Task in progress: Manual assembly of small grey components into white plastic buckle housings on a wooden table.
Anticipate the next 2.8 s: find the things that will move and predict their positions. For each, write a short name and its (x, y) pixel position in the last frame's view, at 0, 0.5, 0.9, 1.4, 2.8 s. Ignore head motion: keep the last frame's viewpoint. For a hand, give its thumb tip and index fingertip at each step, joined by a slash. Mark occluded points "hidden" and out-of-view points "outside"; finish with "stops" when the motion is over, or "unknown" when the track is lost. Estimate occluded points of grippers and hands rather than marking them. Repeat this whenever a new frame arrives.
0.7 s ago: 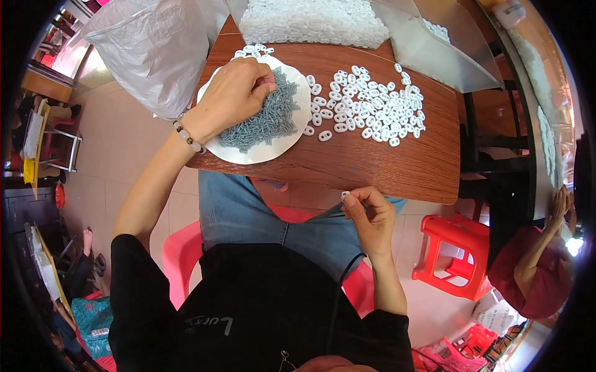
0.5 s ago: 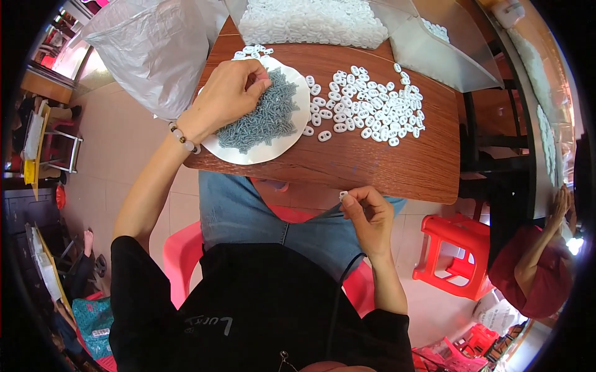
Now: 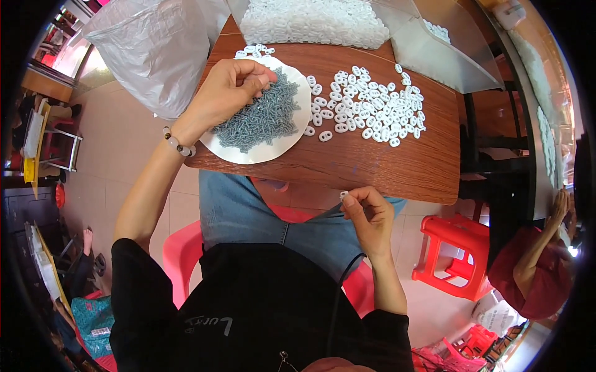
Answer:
white plastic buckle housing: (344, 195) (354, 180) (341, 157) hidden (302, 121)
small bunch of grey plastic pins: hidden (287, 144) (262, 130) hidden hidden
left hand: (270, 81)/(272, 82) (322, 133)/(325, 125) (297, 114)/(299, 100) (316, 128)/(318, 113) (292, 125)/(288, 133)
right hand: (347, 198)/(345, 200) (359, 183)/(355, 185) (348, 157)/(355, 164) (343, 138)/(334, 147) (312, 129)/(308, 136)

